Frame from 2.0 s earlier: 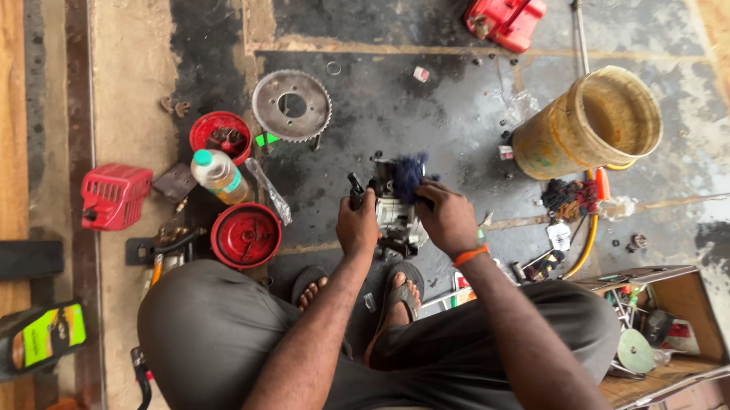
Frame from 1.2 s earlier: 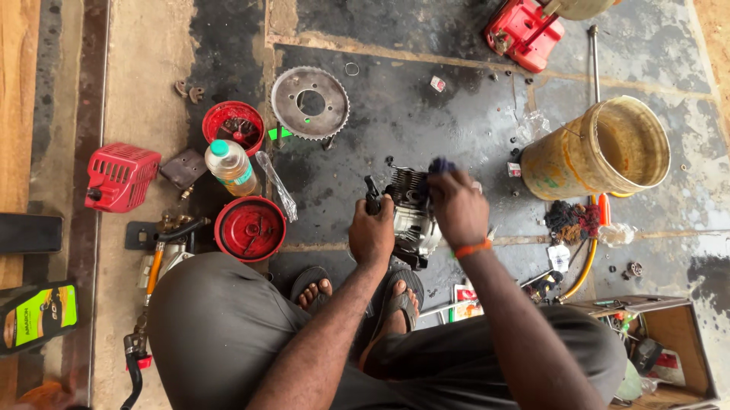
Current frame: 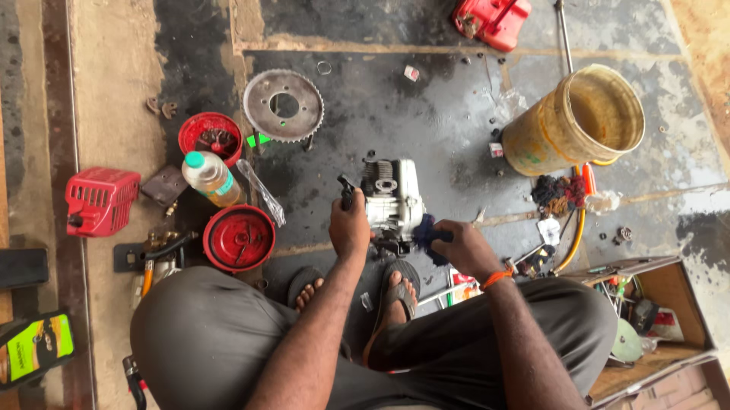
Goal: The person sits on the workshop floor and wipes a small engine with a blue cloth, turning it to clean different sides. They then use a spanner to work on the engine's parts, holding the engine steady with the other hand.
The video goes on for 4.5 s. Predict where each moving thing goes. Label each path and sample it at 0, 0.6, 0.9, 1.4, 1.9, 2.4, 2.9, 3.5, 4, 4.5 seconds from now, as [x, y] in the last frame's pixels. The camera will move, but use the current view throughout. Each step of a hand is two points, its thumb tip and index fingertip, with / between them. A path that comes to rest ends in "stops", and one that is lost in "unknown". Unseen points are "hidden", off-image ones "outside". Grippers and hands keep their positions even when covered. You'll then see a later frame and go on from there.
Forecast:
small metal engine: [388, 203] [393, 204] [390, 196] [389, 197] [393, 203] [397, 194] [386, 181] [393, 192] [389, 203] [426, 194]
dark blue cloth: [430, 237] [444, 231] [390, 196] [385, 209] [366, 217] [367, 190] [354, 184] [393, 217] [417, 225] [491, 225]
left hand: [359, 192]/[356, 205] [367, 192]/[363, 205] [362, 194]/[355, 204] [362, 198]/[354, 207] [343, 190]/[361, 203] [332, 184]/[375, 198] [328, 191]/[364, 188] [359, 196]/[368, 208] [362, 195]/[371, 212] [410, 197]/[389, 192]
right hand: [437, 243]/[439, 225] [449, 234]/[453, 225] [392, 233]/[401, 223] [364, 241]/[377, 242] [369, 270]/[359, 252] [365, 246]/[363, 207] [364, 230]/[351, 198] [394, 226]/[395, 217] [424, 238]/[425, 225] [513, 221]/[502, 210]

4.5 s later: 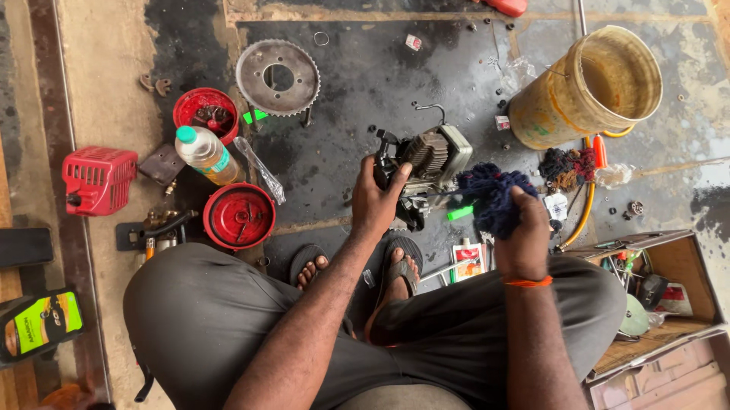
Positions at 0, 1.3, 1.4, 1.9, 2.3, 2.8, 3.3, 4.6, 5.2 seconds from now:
small metal engine: [424, 165] [419, 161] [419, 161] [427, 169] [421, 165] [416, 163] [403, 156] [426, 199] [420, 194]
dark blue cloth: [493, 196] [408, 208] [409, 208] [412, 218] [476, 201] [406, 212] [415, 241] [477, 204] [475, 206]
left hand: [407, 169]/[387, 165] [401, 166]/[380, 161] [400, 165]/[379, 160] [405, 170]/[385, 167] [400, 167]/[383, 165] [393, 162]/[379, 158] [381, 158]/[368, 153] [400, 159]/[395, 164] [405, 140]/[393, 148]
right hand: [515, 191]/[504, 181] [405, 240]/[420, 236] [406, 241]/[420, 236] [406, 245]/[420, 237] [510, 177]/[501, 177] [400, 219]/[407, 199] [435, 201]/[423, 197] [483, 195]/[458, 180] [461, 195]/[453, 190]

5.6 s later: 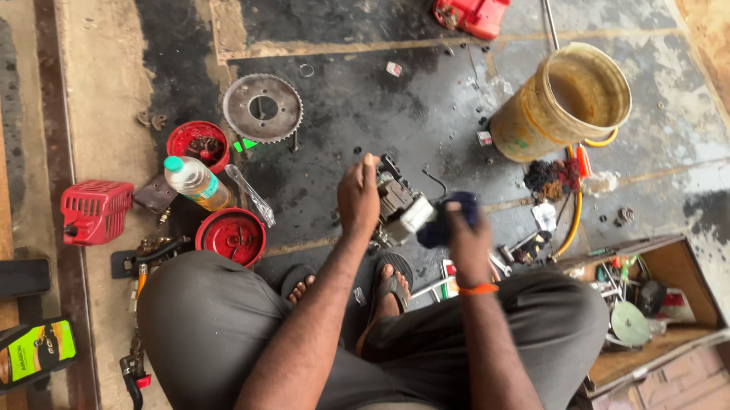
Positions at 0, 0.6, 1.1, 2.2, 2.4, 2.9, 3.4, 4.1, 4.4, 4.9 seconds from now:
small metal engine: [399, 207] [393, 196] [395, 210] [403, 209] [400, 209] [398, 206] [397, 205] [407, 204] [404, 196] [394, 187]
dark blue cloth: [449, 220] [400, 200] [463, 164] [438, 176] [431, 184] [523, 178] [457, 173] [473, 179] [482, 196] [413, 205]
left hand: [368, 158]/[377, 160] [377, 169]/[381, 169] [377, 164]/[378, 167] [396, 168]/[389, 165] [389, 165]/[385, 163] [384, 162]/[383, 161] [383, 161]/[379, 159] [413, 179]/[392, 167] [406, 173]/[388, 156] [387, 160]/[371, 149]
right hand: [454, 200]/[452, 197] [408, 206]/[412, 180] [456, 161]/[453, 160] [436, 166]/[431, 165] [433, 196]/[431, 174] [540, 165]/[516, 160] [443, 183]/[448, 168] [496, 171]/[481, 160] [488, 186]/[495, 177] [416, 215]/[425, 198]

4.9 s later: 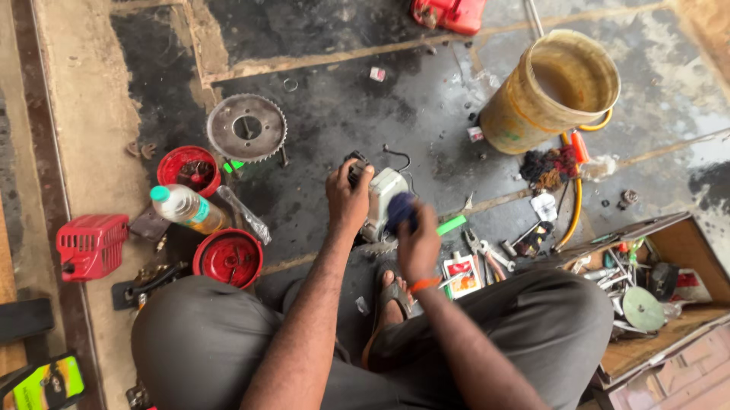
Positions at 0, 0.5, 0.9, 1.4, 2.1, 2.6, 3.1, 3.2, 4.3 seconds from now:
small metal engine: [381, 196] [382, 199] [382, 199] [381, 201] [381, 202] [380, 209] [377, 211] [376, 208] [359, 200]
dark blue cloth: [401, 212] [389, 256] [397, 228] [390, 233] [395, 229] [471, 228] [447, 208] [419, 204] [414, 207]
left hand: [370, 170]/[355, 160] [370, 171]/[357, 162] [370, 170]/[356, 162] [368, 170]/[355, 160] [366, 175]/[356, 164] [366, 173]/[357, 161] [364, 175]/[351, 162] [367, 173]/[352, 162] [296, 158]/[351, 160]
right hand: [405, 222]/[412, 204] [389, 249]/[392, 244] [396, 240]/[400, 228] [395, 250]/[388, 234] [401, 251]/[396, 233] [493, 215]/[473, 210] [464, 180]/[468, 173] [436, 181]/[442, 180] [389, 227]/[392, 200]

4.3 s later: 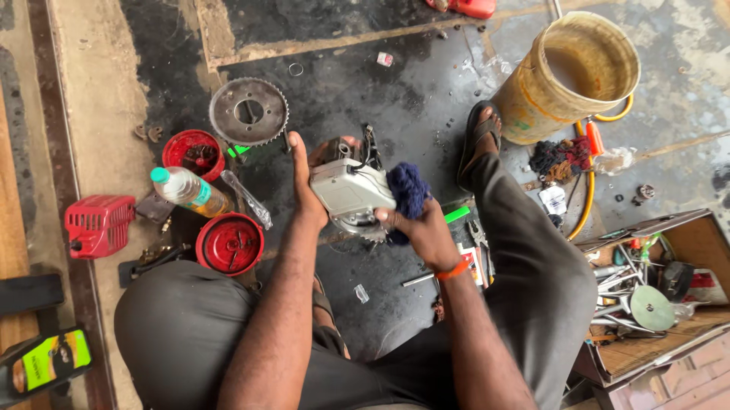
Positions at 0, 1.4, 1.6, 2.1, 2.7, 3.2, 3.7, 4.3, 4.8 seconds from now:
small metal engine: [351, 186] [386, 187] [384, 188] [390, 182] [395, 190] [393, 188] [394, 190] [381, 193] [377, 188]
dark blue cloth: [407, 194] [412, 221] [415, 197] [404, 192] [431, 215] [417, 188] [431, 178] [445, 204] [423, 180]
left hand: [289, 141]/[346, 145] [395, 168]/[377, 146] [407, 169]/[384, 147] [401, 160]/[391, 147] [406, 177]/[386, 151] [400, 172]/[384, 150] [398, 176]/[383, 152] [382, 173]/[364, 141] [383, 170]/[364, 138]
right hand: [380, 213]/[386, 186] [400, 223]/[402, 215] [428, 195]/[428, 184] [391, 200]/[401, 191] [424, 216]/[429, 206] [401, 208]/[420, 204] [425, 186]/[438, 178] [436, 210]/[443, 203] [410, 210]/[402, 193]

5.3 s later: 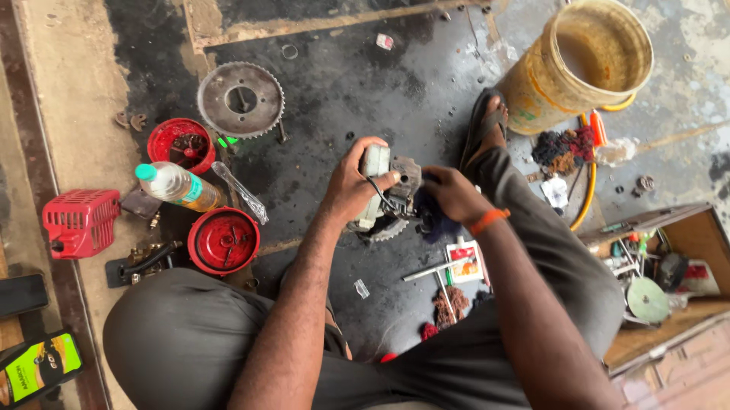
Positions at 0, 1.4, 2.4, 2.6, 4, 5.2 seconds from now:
small metal engine: [388, 190] [364, 185] [355, 179] [361, 183] [378, 192] [377, 195]
dark blue cloth: [435, 214] [413, 205] [388, 200] [437, 190] [396, 229] [404, 263]
left hand: [395, 177]/[385, 146] [343, 162]/[340, 137] [326, 153]/[318, 132] [331, 155]/[322, 132] [373, 173]/[356, 141] [374, 173]/[354, 140]
right hand: [417, 187]/[411, 179] [431, 173]/[418, 166] [399, 211]/[403, 198] [445, 181]/[456, 172] [401, 252]/[404, 221] [422, 271]/[412, 243]

